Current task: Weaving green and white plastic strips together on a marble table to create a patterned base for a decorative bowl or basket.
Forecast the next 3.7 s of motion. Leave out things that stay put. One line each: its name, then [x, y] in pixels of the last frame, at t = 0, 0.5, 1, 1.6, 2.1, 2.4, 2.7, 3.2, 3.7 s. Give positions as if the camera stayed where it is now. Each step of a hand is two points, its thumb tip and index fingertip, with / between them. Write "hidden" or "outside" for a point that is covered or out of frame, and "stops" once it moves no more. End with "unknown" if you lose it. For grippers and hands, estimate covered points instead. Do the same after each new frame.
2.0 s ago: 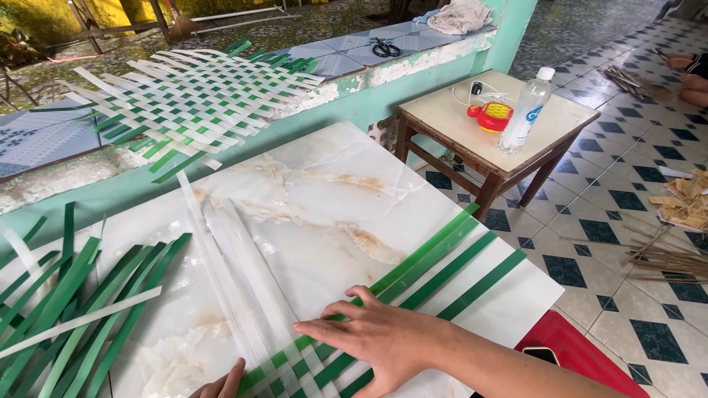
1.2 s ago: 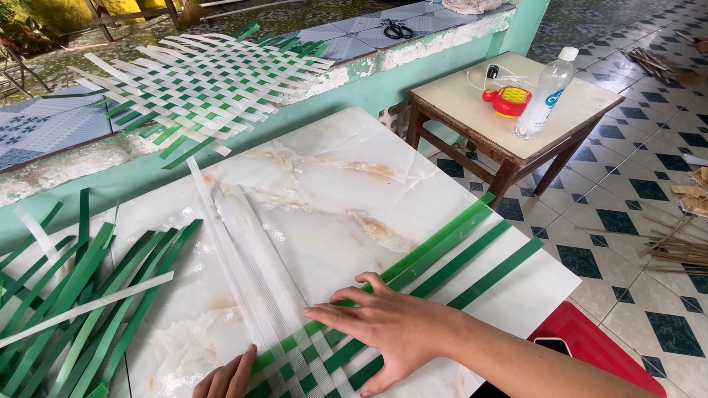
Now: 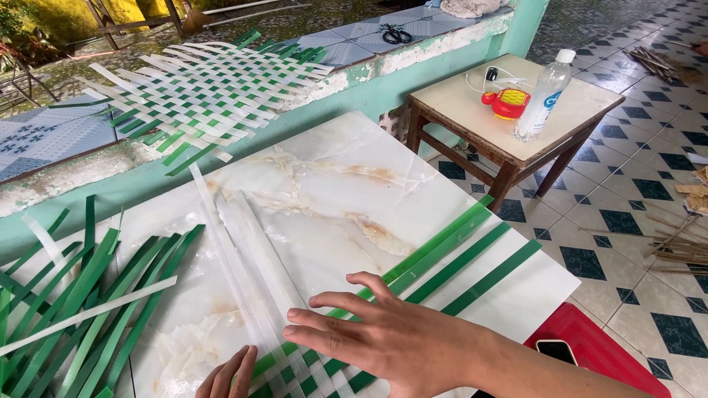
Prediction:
left hand: [252, 381]/[252, 347] [272, 361]/[266, 331] [257, 384]/[253, 346] outside/[233, 367] outside/[228, 382] outside/[234, 383] outside/[232, 381] outside/[232, 383] outside
right hand: outside/[289, 332] outside/[304, 326] [377, 377]/[360, 345] [377, 338]/[368, 339] [365, 385]/[333, 357] [373, 376]/[340, 349] [372, 371]/[341, 346] [372, 369]/[342, 344] [372, 354]/[358, 324]

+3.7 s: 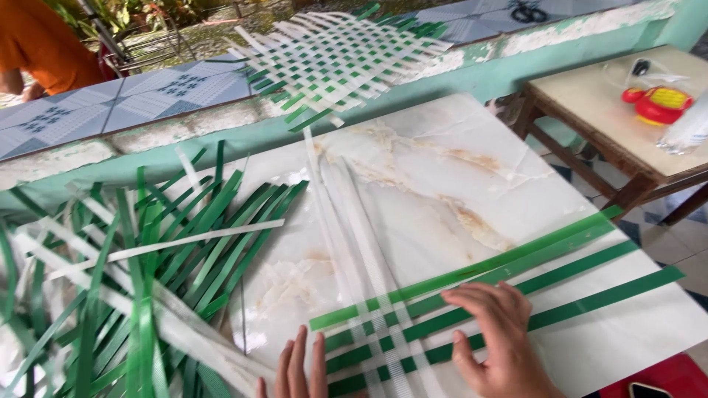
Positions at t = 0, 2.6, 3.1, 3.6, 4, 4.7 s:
light green plastic strip: [147, 298] [123, 362] [296, 357] [537, 351] [472, 227] [481, 206]
left hand: [367, 375]/[318, 331] outside unknown

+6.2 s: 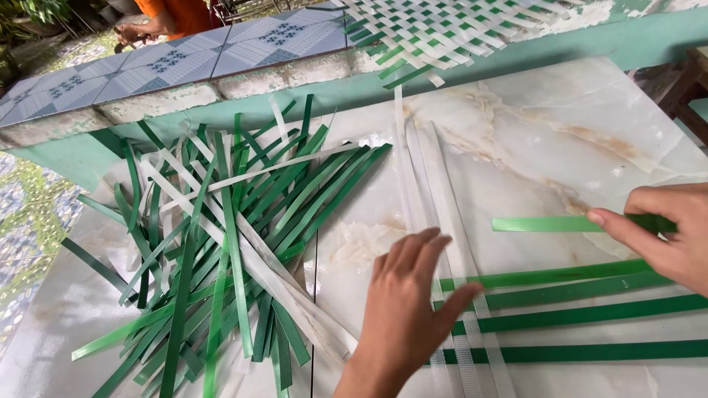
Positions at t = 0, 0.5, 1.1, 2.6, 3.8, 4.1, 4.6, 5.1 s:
light green plastic strip: [653, 223] [577, 232] [550, 212] [528, 215] [528, 206] [524, 205] [518, 212] [577, 207]
left hand: [480, 285]/[448, 239] [488, 308]/[453, 260] [485, 311]/[448, 261] [484, 316]/[450, 272] stops
right hand: [593, 215]/[650, 244] [540, 232]/[579, 260] [516, 211]/[565, 226] [489, 219]/[546, 224] [492, 210]/[542, 224] [489, 209]/[544, 217] [486, 214]/[509, 229] [482, 207]/[506, 226]

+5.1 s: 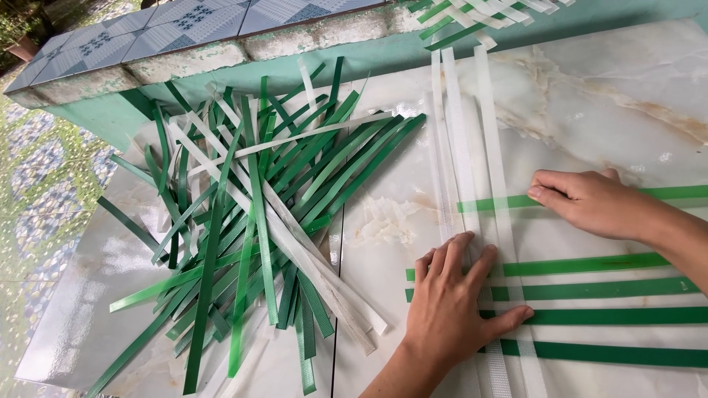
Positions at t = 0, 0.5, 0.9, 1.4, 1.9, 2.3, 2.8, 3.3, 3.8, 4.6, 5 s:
light green plastic strip: [647, 195] [633, 196] [639, 185] [633, 173] [604, 194] [621, 205] [619, 216] [626, 231] [631, 237] [662, 229] [666, 235]
left hand: [529, 310]/[494, 257] [528, 299]/[465, 227] [523, 295]/[477, 248] [524, 296]/[479, 243] [523, 294]/[476, 244] [524, 293]/[476, 243] [521, 294]/[471, 249] [522, 296]/[474, 256] [520, 293]/[474, 252] [529, 289]/[485, 249] [528, 291]/[483, 247]
right hand: [531, 188]/[555, 210] [522, 208]/[547, 224] [518, 194]/[537, 210] [511, 187]/[533, 204] [509, 199]/[517, 205] [538, 219]/[525, 199] [532, 226]/[515, 220] [537, 244]/[516, 237] [531, 280]/[520, 234] [527, 284]/[528, 238] [530, 285]/[528, 241]

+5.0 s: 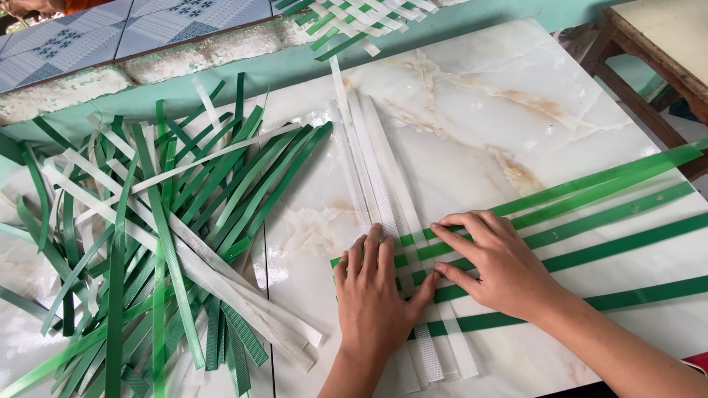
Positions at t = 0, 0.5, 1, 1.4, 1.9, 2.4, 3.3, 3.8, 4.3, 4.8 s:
light green plastic strip: [525, 202] [523, 202] [498, 193] [484, 193] [487, 207] [503, 205] [489, 211] stops
left hand: [435, 273]/[392, 242] [438, 278]/[399, 233] [412, 271]/[386, 233] [412, 270]/[384, 233] [412, 270]/[383, 231] [410, 270]/[385, 231] [413, 270]/[385, 233] stops
right hand: [437, 268]/[430, 228] [466, 240]/[448, 216] [423, 339]/[403, 234] [417, 293]/[423, 209] [415, 281]/[428, 217] [419, 277]/[431, 215] [476, 251]/[485, 223] [481, 247]/[490, 226] [423, 265]/[411, 230] [420, 285]/[403, 232]

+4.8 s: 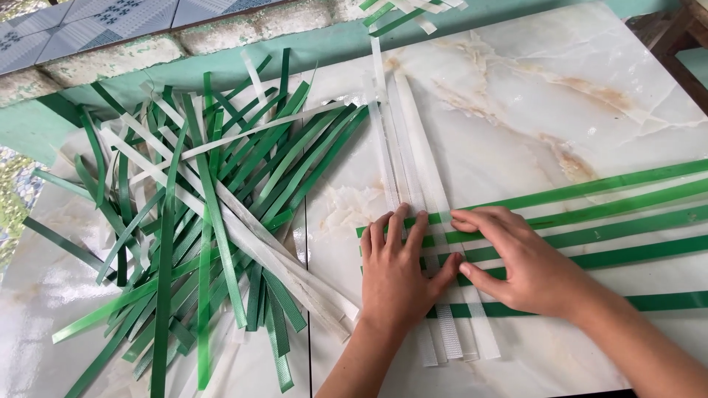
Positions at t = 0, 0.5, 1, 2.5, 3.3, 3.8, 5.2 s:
left hand: [457, 255]/[425, 215] [455, 254]/[425, 217] [408, 244]/[420, 219] [398, 319]/[408, 225] [397, 306]/[407, 214] [242, 266]/[236, 307] [241, 220]/[251, 229]
right hand: [463, 269]/[449, 215] [475, 319]/[449, 219] [484, 317]/[455, 215] [489, 307]/[460, 209] [492, 301]/[462, 203] [512, 259]/[508, 203] [379, 334]/[362, 298]

